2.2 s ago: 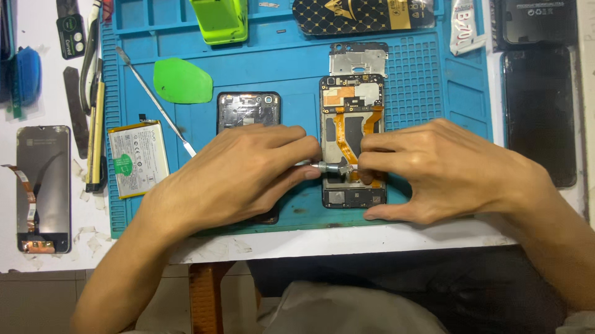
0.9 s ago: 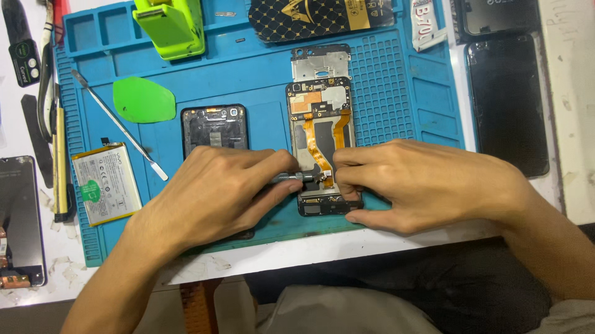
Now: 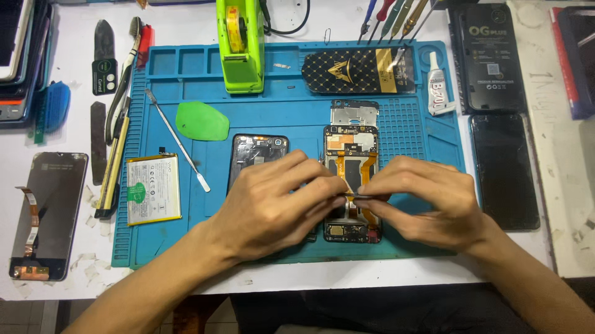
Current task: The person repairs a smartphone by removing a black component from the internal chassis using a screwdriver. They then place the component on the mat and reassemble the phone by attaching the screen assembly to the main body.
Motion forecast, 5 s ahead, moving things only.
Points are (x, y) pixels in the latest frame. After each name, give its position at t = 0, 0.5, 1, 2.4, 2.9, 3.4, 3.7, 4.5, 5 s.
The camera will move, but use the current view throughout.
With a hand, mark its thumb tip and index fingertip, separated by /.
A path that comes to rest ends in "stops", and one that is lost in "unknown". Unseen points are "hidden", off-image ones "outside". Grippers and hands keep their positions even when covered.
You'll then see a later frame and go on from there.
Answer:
small silver-blue screwdriver: (321, 162) (321, 163) (322, 163) (321, 175) (309, 173) (323, 170) (323, 170) (329, 166) (330, 166)
black plastic phone speaker module: (363, 197) (353, 194) (355, 193) (360, 164) (365, 157) (364, 155) (363, 156) (356, 151) (357, 152)
left hand: (344, 194)/(339, 186) (344, 201)/(344, 187) (344, 201)/(347, 189) (327, 181)/(288, 199) (312, 179)/(293, 181) (321, 178)/(307, 178) (320, 176)/(305, 179) (329, 175)/(304, 187) (309, 168)/(311, 176)
right hand: (354, 204)/(361, 193) (362, 198)/(355, 186) (364, 198)/(356, 188) (373, 166)/(378, 154) (365, 162)/(360, 144) (364, 157)/(358, 140) (364, 159)/(359, 141) (356, 165)/(352, 145) (357, 165)/(354, 141)

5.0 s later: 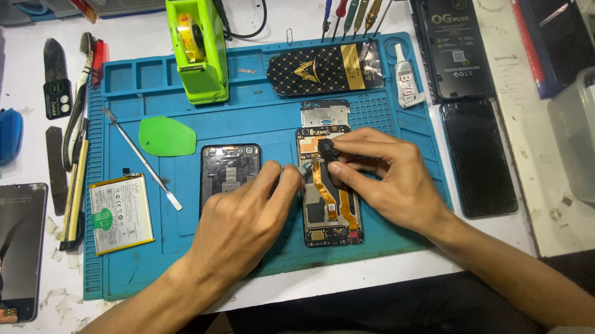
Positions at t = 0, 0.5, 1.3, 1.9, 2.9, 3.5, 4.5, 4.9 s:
small silver-blue screwdriver: (303, 172) (297, 171) (295, 172) (294, 177) (291, 179) (299, 172) (289, 178) (274, 182)
left hand: (281, 176)/(285, 184) (299, 179)/(275, 197) (301, 182)/(274, 190) (304, 182)/(282, 182) (301, 182)/(286, 183) (303, 184)/(283, 188) (301, 180)/(283, 177) (297, 173)/(286, 188)

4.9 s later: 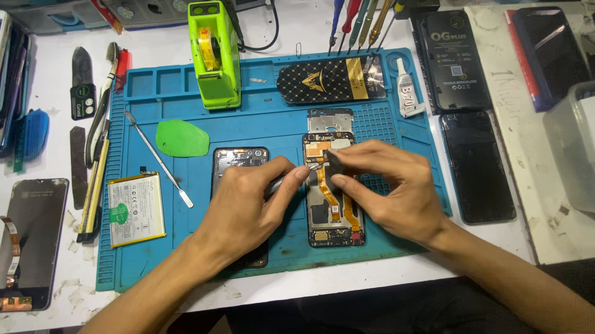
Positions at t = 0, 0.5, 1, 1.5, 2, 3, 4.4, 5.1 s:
small silver-blue screwdriver: (282, 182) (306, 172) (321, 192) stops
black plastic phone speaker module: (334, 167) (346, 163) (354, 179) (354, 182) (354, 181) (353, 173) (352, 178) (351, 179)
left hand: (303, 174)/(293, 188) (304, 178)/(299, 175) (320, 198)/(317, 184) (323, 202)/(324, 183) (324, 202)/(320, 184) (320, 199)/(315, 187) (323, 199)/(317, 190) (322, 200)/(314, 192)
right hand: (334, 179)/(333, 157) (351, 172)/(351, 151) (357, 176)/(334, 176) (357, 177)/(328, 183) (356, 176)/(329, 182) (356, 173)/(347, 181) (352, 175)/(345, 182) (351, 174)/(345, 186)

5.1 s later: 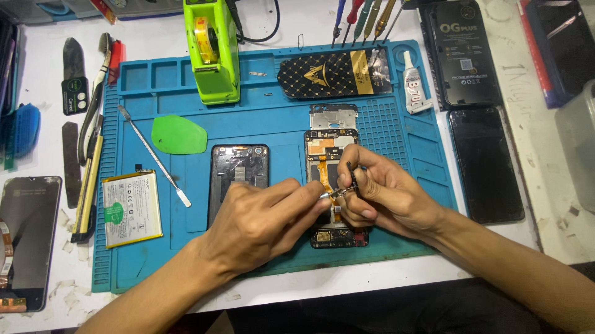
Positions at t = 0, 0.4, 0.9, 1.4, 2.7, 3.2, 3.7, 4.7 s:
small silver-blue screwdriver: (327, 196) (321, 184) (313, 172) (312, 171) (307, 171) (310, 167) (309, 171) (310, 175)
black plastic phone speaker module: (354, 179) (353, 164) (344, 156) (342, 156) (332, 164) (343, 158) (345, 160) (337, 164)
left hand: (324, 201)/(316, 193) (321, 190)/(308, 187) (311, 178)/(303, 173) (311, 178)/(302, 168) (301, 178)/(282, 192) (303, 174)/(288, 183) (307, 175)/(292, 182) (316, 182)/(292, 195)
right hand: (355, 175)/(348, 186) (357, 165)/(348, 167) (345, 165)/(340, 146) (343, 168)/(340, 146) (332, 185)/(329, 159) (345, 169)/(338, 143) (347, 171)/(341, 147) (340, 183)/(334, 161)

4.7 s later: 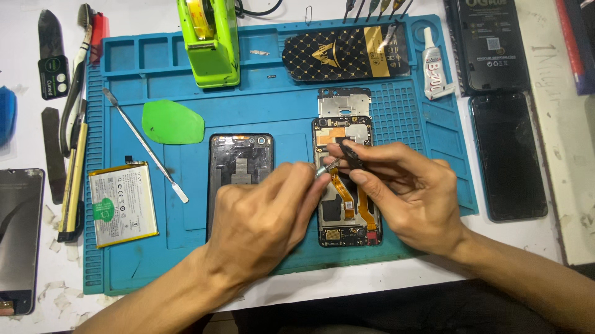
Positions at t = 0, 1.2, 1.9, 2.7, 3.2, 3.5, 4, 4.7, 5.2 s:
small silver-blue screwdriver: (322, 171) (325, 166) (291, 187) (312, 174) (320, 169) (319, 170) (316, 169) (319, 162) (328, 169)
left hand: (329, 179)/(302, 193) (327, 175)/(306, 185) (321, 171)/(310, 185) (328, 180)/(310, 161) (322, 177)/(301, 186) (316, 177)/(300, 182) (322, 179)/(294, 185) (311, 165)/(291, 180) (321, 174)/(300, 183)
right hand: (354, 179)/(348, 154) (352, 169)/(345, 131) (350, 174)/(344, 139) (351, 169)/(345, 134) (347, 173)/(341, 141) (345, 176)/(341, 137) (347, 176)/(341, 138) (357, 168)/(348, 147) (362, 161)/(354, 152)

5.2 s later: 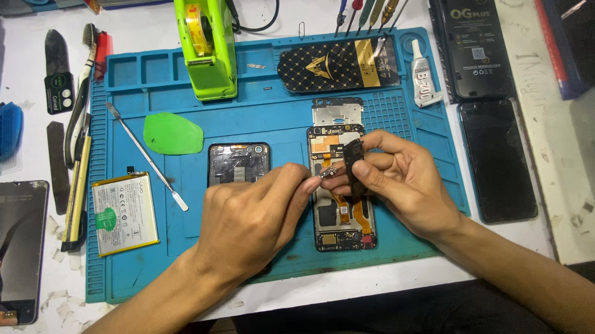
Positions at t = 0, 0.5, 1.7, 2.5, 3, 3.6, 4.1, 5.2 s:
small silver-blue screwdriver: (322, 176) (320, 184) (339, 205) (333, 203) (339, 210) (345, 219) (307, 195) (307, 199)
black plastic phone speaker module: (355, 164) (355, 173) (368, 187) (366, 192) (371, 201) (373, 212) (352, 182) (346, 197)
left hand: (315, 181)/(295, 190) (320, 189)/(308, 185) (339, 213)/(327, 203) (336, 211)/(325, 197) (338, 216)/(330, 205) (336, 222)/(337, 215) (329, 199)/(324, 183) (323, 201)/(328, 188)
right hand: (355, 168)/(347, 159) (359, 171)/(346, 173) (371, 193)/(365, 195) (371, 187)/(363, 193) (374, 195)/(364, 205) (375, 206)/(368, 221) (355, 192)/(349, 176) (347, 209)/(346, 186)

